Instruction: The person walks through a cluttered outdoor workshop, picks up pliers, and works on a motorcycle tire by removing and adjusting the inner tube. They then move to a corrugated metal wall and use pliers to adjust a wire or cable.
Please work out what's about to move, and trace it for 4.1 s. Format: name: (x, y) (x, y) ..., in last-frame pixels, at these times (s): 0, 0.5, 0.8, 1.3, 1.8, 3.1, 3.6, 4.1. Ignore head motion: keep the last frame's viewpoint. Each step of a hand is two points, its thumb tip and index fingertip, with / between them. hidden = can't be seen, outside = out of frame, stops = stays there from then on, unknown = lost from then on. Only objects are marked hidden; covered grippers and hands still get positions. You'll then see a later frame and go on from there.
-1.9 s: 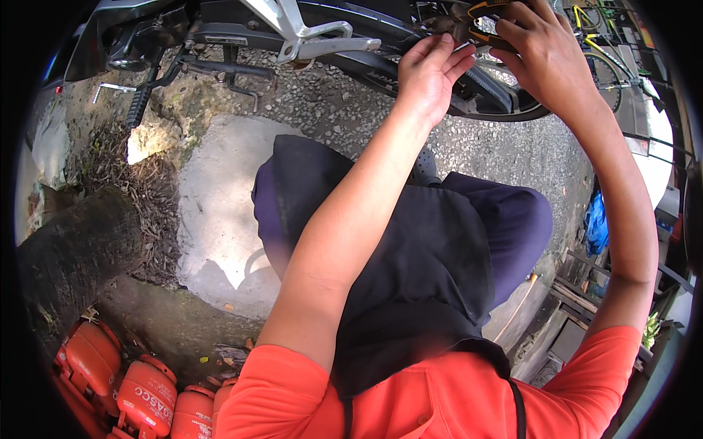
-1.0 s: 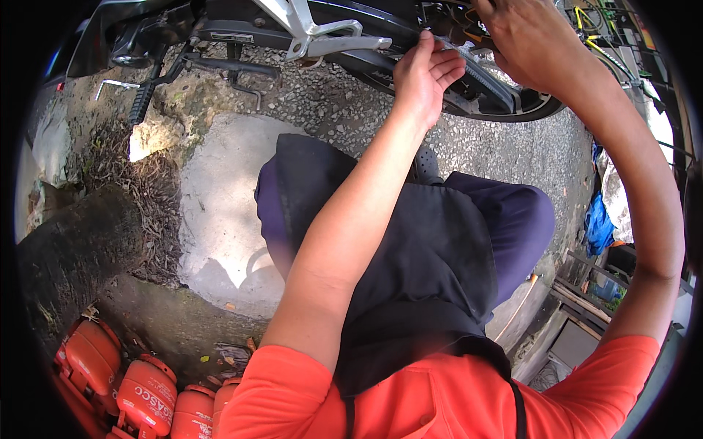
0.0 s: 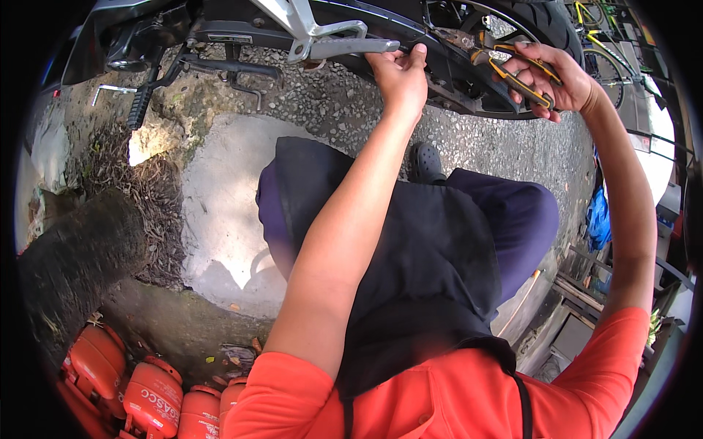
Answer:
yellow and black pliers: (500, 57) (512, 68) (501, 66) (500, 50) (503, 49) (494, 61) (524, 66) (473, 126)
left hand: (425, 50)/(388, 41) (416, 43)/(396, 36) (409, 35)/(394, 24) (409, 35)/(405, 30) (410, 36)/(404, 30) (411, 38)/(404, 30) (413, 39)/(405, 32) (416, 43)/(359, 41)
right hand: (521, 45)/(501, 75) (524, 94)/(514, 78) (509, 89)/(523, 80) (511, 75)/(519, 65) (506, 74)/(518, 63) (502, 78)/(512, 72) (547, 67)/(556, 106) (476, 156)/(484, 147)

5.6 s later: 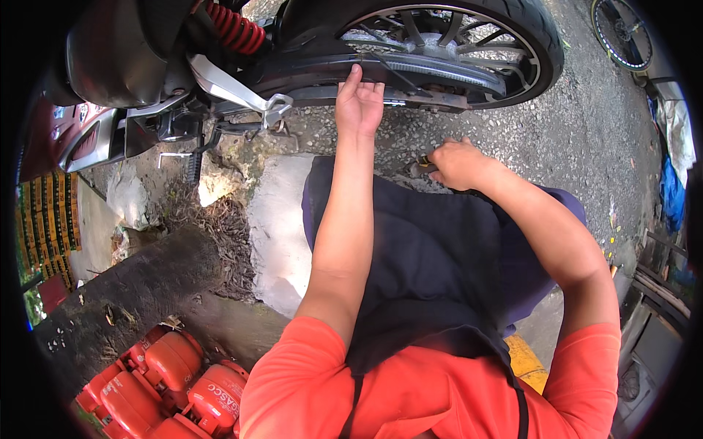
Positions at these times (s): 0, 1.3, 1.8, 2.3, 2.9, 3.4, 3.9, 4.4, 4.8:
yellow and black pliers: (425, 164) (405, 166) stops
left hand: (354, 66)/(353, 57) (401, 87)/(396, 86) (399, 86)/(400, 88) (402, 86)/(403, 88) (401, 86)/(402, 87) (376, 82)/(361, 78) (347, 54)/(357, 46) (347, 58)/(358, 48) (353, 50)/(353, 50)
right hand: (436, 176)/(436, 163) (449, 78)/(441, 81) (422, 89)/(419, 82) stops

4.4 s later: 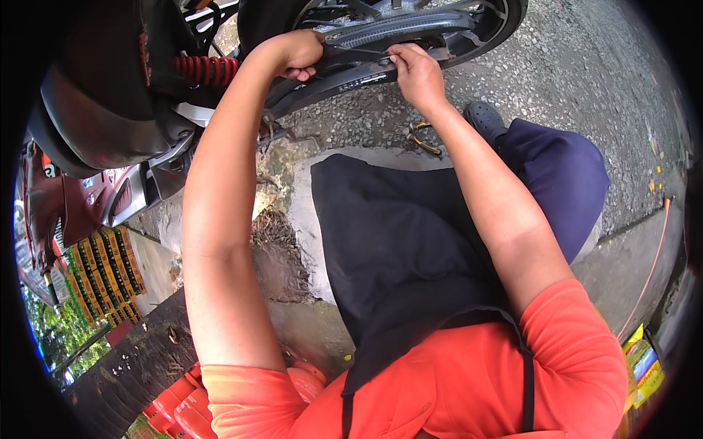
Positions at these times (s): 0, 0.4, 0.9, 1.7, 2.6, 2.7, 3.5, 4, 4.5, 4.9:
thin black wire: (358, 50) (360, 50) (361, 51) (362, 49) (374, 53) (374, 53) (366, 46) stops
left hand: (313, 55)/(325, 42) (314, 46)/(318, 46) (315, 44)/(309, 44) (319, 89)/(313, 44) (345, 66)/(323, 48) (345, 66)/(323, 48) (346, 75)/(323, 57) (373, 57)/(376, 59) (382, 58)/(381, 58) (392, 64)/(387, 58)
right hand: (396, 56)/(391, 50) (396, 55)/(394, 49) (395, 54)/(392, 48) (398, 63)/(394, 51) (483, 33)/(465, 41) (471, 38)/(457, 45) (391, 53)/(391, 51) (398, 54)/(396, 51) stops

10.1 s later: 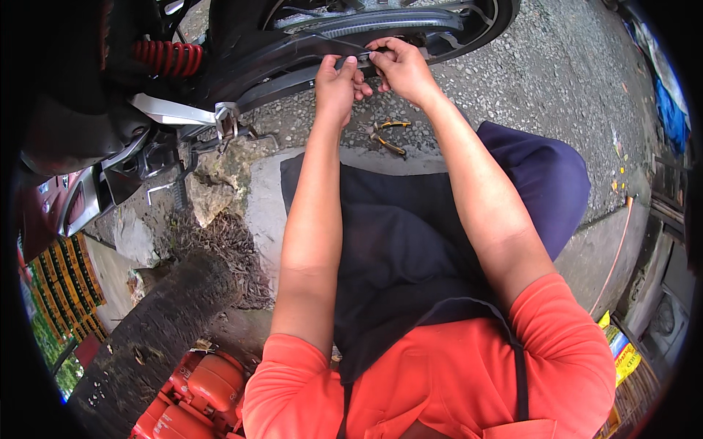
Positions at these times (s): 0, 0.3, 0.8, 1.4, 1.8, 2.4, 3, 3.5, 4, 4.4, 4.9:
left hand: (354, 57)/(353, 57) (358, 58)/(354, 58) (356, 56)/(354, 58) (348, 53)/(347, 55) (349, 66)/(341, 62) (280, 42)/(288, 34) (268, 47)/(298, 17) (284, 46)/(299, 26) (275, 42)/(294, 18) (266, 46)/(294, 18) (275, 43)/(299, 27)

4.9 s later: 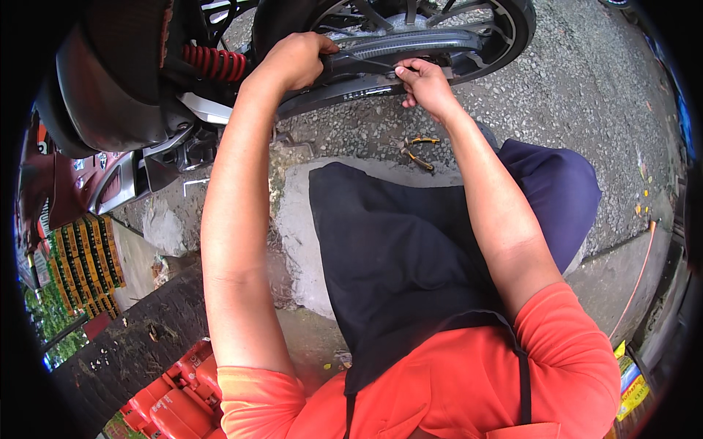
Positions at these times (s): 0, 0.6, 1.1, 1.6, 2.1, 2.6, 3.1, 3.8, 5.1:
left hand: (312, 58)/(334, 45) (308, 63)/(332, 50) (314, 56)/(332, 47) (313, 58)/(331, 47) (320, 60)/(333, 50) (387, 106)/(384, 85) (390, 75)/(388, 73) (392, 74)/(391, 75) (394, 82)/(388, 74)

